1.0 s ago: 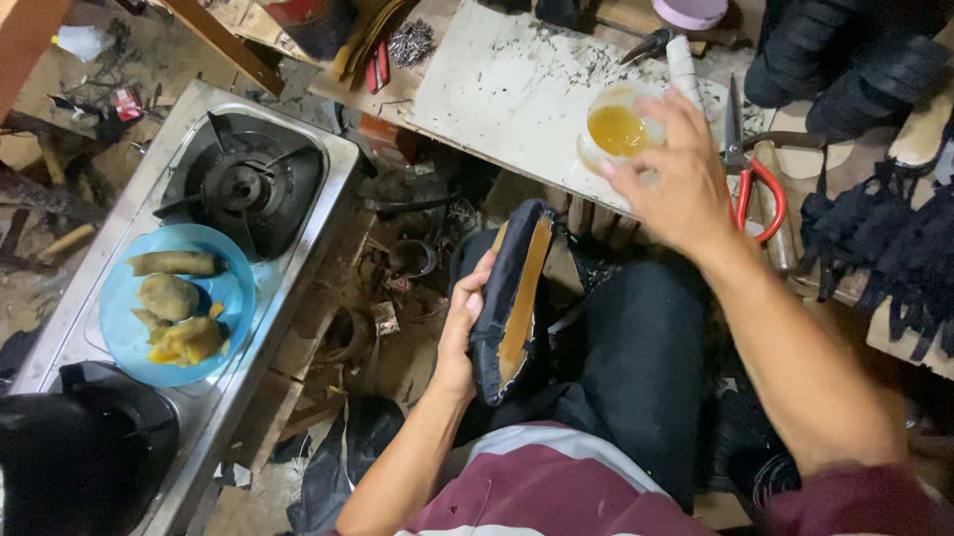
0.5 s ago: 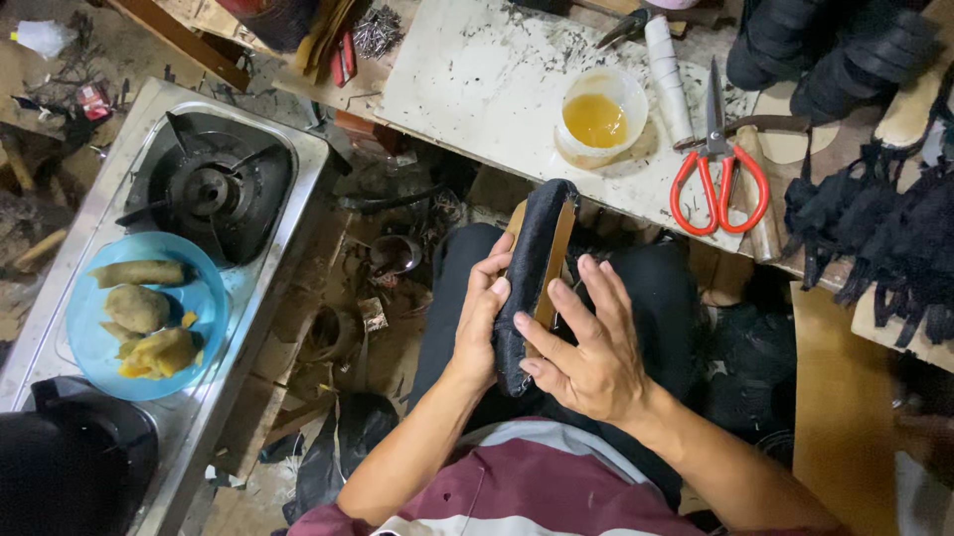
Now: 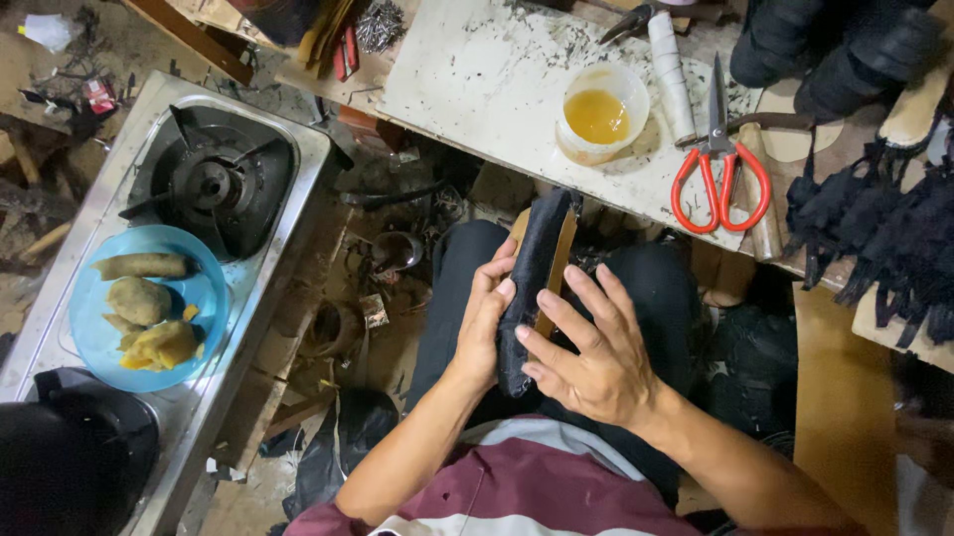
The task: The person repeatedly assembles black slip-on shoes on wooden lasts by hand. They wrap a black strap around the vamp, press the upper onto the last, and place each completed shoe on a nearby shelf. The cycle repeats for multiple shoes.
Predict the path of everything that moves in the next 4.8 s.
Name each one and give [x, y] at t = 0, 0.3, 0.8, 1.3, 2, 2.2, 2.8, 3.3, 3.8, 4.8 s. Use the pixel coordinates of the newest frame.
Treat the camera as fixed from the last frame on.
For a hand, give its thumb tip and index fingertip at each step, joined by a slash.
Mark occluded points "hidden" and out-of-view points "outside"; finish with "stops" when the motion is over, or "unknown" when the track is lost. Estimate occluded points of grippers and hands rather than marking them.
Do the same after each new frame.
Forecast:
black slip-on shoe on wooden last: [535, 289] [536, 293] [524, 314] [522, 289] outside outside outside outside outside hidden
black slip-on shoe on wooden last: hidden hidden hidden hidden outside outside outside outside [864, 216] [649, 388]
left hand: [506, 287]/[518, 261] [508, 288]/[522, 265] [464, 282]/[519, 283] [430, 259]/[513, 268] [497, 299]/[518, 293] [496, 297]/[518, 288] [495, 295]/[517, 281] [499, 295]/[520, 281] [555, 336]/[563, 288] [659, 444]/[600, 347]
right hand: [527, 363]/[522, 328] [534, 361]/[531, 327] [605, 357]/[602, 268] [612, 387]/[616, 273] outside outside outside outside [857, 374]/[941, 290] [841, 263]/[852, 227]

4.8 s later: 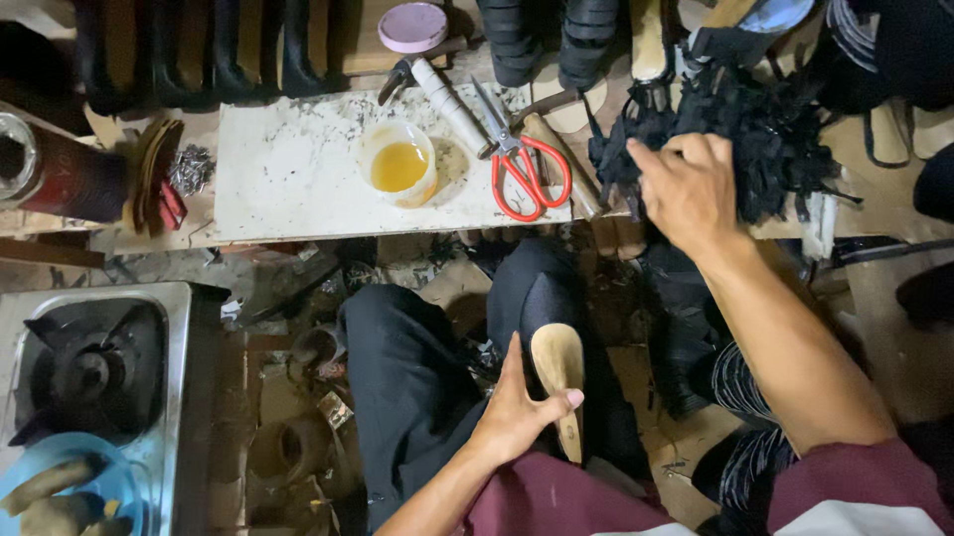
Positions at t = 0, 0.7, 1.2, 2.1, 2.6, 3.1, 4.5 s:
black slip-on shoe on wooden last: [556, 351] [554, 353] [554, 353] [554, 353] [554, 353] [554, 353] [536, 409]
black ruffled strap: hidden [539, 287] [546, 312] [547, 309] [550, 316] [548, 319] [482, 360]
left hand: [577, 397]/[507, 335] [507, 299]/[531, 297] [512, 312]/[531, 329] [510, 314]/[516, 315] [516, 321]/[520, 328] [512, 324]/[513, 334] [496, 360]/[504, 365]
right hand: [645, 175]/[634, 143] [584, 282]/[622, 221] [578, 309]/[619, 253] [597, 304]/[612, 274] [599, 309]/[613, 284] [596, 314]/[606, 294] [556, 416]/[560, 330]

